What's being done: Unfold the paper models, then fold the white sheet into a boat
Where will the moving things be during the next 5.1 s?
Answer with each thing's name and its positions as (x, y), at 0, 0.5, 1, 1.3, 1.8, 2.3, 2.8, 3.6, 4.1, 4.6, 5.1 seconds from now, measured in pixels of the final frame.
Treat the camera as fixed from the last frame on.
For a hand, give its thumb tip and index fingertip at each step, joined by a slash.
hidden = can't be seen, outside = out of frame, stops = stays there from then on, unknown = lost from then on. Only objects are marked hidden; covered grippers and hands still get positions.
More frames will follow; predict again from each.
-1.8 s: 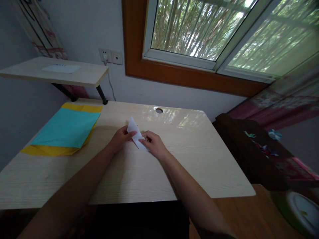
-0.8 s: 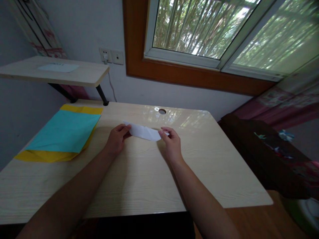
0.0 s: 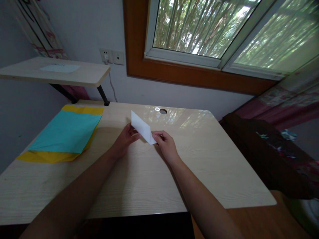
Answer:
white paper sheet: (143, 128) (143, 130) (143, 136) (145, 139) (146, 140) (144, 139) (147, 134) (148, 133) (145, 134) (148, 139) (147, 139)
left hand: (141, 136)/(139, 125) (140, 136)/(134, 120) (143, 137)/(136, 121) (142, 136)/(135, 120) (143, 139)/(134, 119) (140, 136)/(138, 124) (139, 137)/(137, 130) (139, 135)/(141, 129) (135, 134)/(140, 128) (146, 144)/(152, 132) (146, 143)/(150, 131)
right hand: (154, 135)/(153, 135) (148, 141)/(147, 136) (155, 138)/(151, 140) (153, 137)/(154, 142) (152, 139)/(150, 136) (148, 145)/(146, 141) (154, 142)/(150, 141) (151, 142)/(149, 141) (150, 142)/(148, 138) (148, 142)/(147, 140) (150, 141)/(148, 141)

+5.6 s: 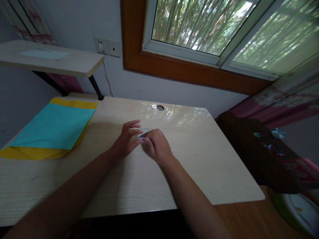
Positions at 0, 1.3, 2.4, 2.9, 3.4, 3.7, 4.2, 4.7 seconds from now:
white paper sheet: (143, 135) (148, 133) (149, 133) (149, 128) (149, 125) (148, 126) (147, 126) (148, 133)
left hand: (142, 141)/(142, 134) (140, 141)/(140, 144) (135, 143)/(140, 145) (140, 139)/(142, 140) (136, 133)/(139, 134) (136, 134)/(140, 135) (128, 125)/(131, 125) (128, 123)/(126, 123)
right hand: (146, 139)/(144, 140) (160, 132)/(154, 128) (162, 134)/(159, 128) (159, 130)/(159, 124) (159, 129)/(163, 121) (165, 127)/(162, 124) (169, 126)/(167, 126) (171, 125)/(172, 127)

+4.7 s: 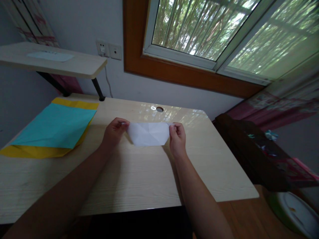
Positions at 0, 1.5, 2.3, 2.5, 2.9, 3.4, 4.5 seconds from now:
white paper sheet: (149, 133) (149, 128) (150, 129) (150, 131) (151, 132) (146, 137) (144, 140)
left hand: (130, 123)/(128, 123) (129, 123)/(125, 116) (140, 141)/(143, 140) (142, 144)/(145, 143) (143, 145)/(146, 144) (138, 134)/(136, 126) (138, 129)/(137, 134)
right hand: (171, 126)/(171, 127) (172, 124)/(176, 121) (158, 139)/(151, 135) (159, 138)/(151, 136) (156, 135)/(152, 134) (153, 138)/(147, 139) (146, 140)/(140, 135)

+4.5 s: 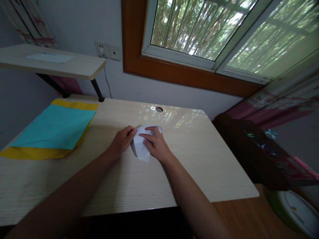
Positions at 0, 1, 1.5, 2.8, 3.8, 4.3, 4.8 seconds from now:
white paper sheet: (143, 141) (146, 135) (145, 136) (144, 132) (143, 131) (142, 123) (140, 121)
left hand: (137, 130)/(137, 135) (144, 142)/(141, 123) (142, 139)/(142, 124) (129, 124)/(132, 123) (128, 124)/(127, 125) (118, 121)/(119, 121) (116, 120)/(116, 120)
right hand: (146, 141)/(139, 135) (146, 140)/(140, 140) (146, 141)/(138, 140) (158, 131)/(157, 121) (159, 131)/(162, 121) (161, 130)/(167, 119) (158, 131)/(162, 121)

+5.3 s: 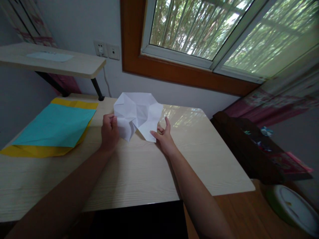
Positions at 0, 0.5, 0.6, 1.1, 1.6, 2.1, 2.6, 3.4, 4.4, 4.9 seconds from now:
white paper sheet: (138, 116) (135, 116) (135, 117) (141, 118) (147, 131) (148, 136) (151, 135) (152, 135) (152, 136) (149, 138)
left hand: (115, 117)/(115, 117) (111, 117)/(111, 115) (109, 117)/(108, 114) (110, 117)/(107, 113) (122, 122)/(123, 118) (124, 125)/(126, 120) (148, 150)/(158, 145) (131, 138)/(133, 134) (128, 141)/(132, 134) (137, 146)/(138, 142)
right hand: (153, 132)/(166, 119) (156, 130)/(165, 116) (158, 128)/(166, 116) (170, 126)/(176, 116) (171, 127)/(168, 119) (149, 136)/(147, 128) (149, 136)/(148, 128) (156, 131)/(156, 124) (157, 132)/(158, 124) (151, 134)/(152, 126)

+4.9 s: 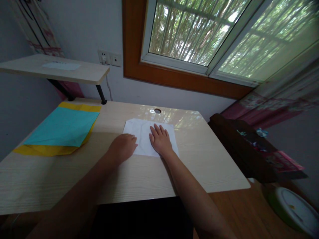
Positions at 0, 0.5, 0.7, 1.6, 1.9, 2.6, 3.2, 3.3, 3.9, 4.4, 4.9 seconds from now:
white paper sheet: (149, 138) (148, 138) (148, 138) (147, 137) (148, 137) (149, 140) (88, 117) (69, 118) (67, 122) stops
turquoise paper sheet: (63, 127) (63, 127) (63, 127) (63, 127) (63, 127) (63, 127) (63, 127) (63, 127) (63, 127) (63, 127) (29, 142)
yellow paper sheet: (48, 150) (48, 150) (48, 150) (48, 150) (48, 150) (48, 150) (48, 150) (48, 150) (48, 150) (48, 150) (77, 151)
left hand: (138, 145)/(139, 142) (142, 145)/(142, 136) (140, 139)/(138, 130) (137, 128)/(132, 119) (128, 127)/(125, 119) (129, 127)/(127, 119) (52, 118)/(31, 107) (30, 125)/(12, 115) (40, 145)/(32, 139) (31, 136)/(24, 133) (92, 128)/(90, 120)
right hand: (151, 135)/(151, 127) (153, 133)/(153, 126) (152, 134)/(152, 127) (156, 137)/(160, 128) (164, 139)/(167, 130) (165, 140)/(165, 130) (173, 135)/(172, 128) (173, 135)/(172, 128) (173, 136)/(169, 133) stops

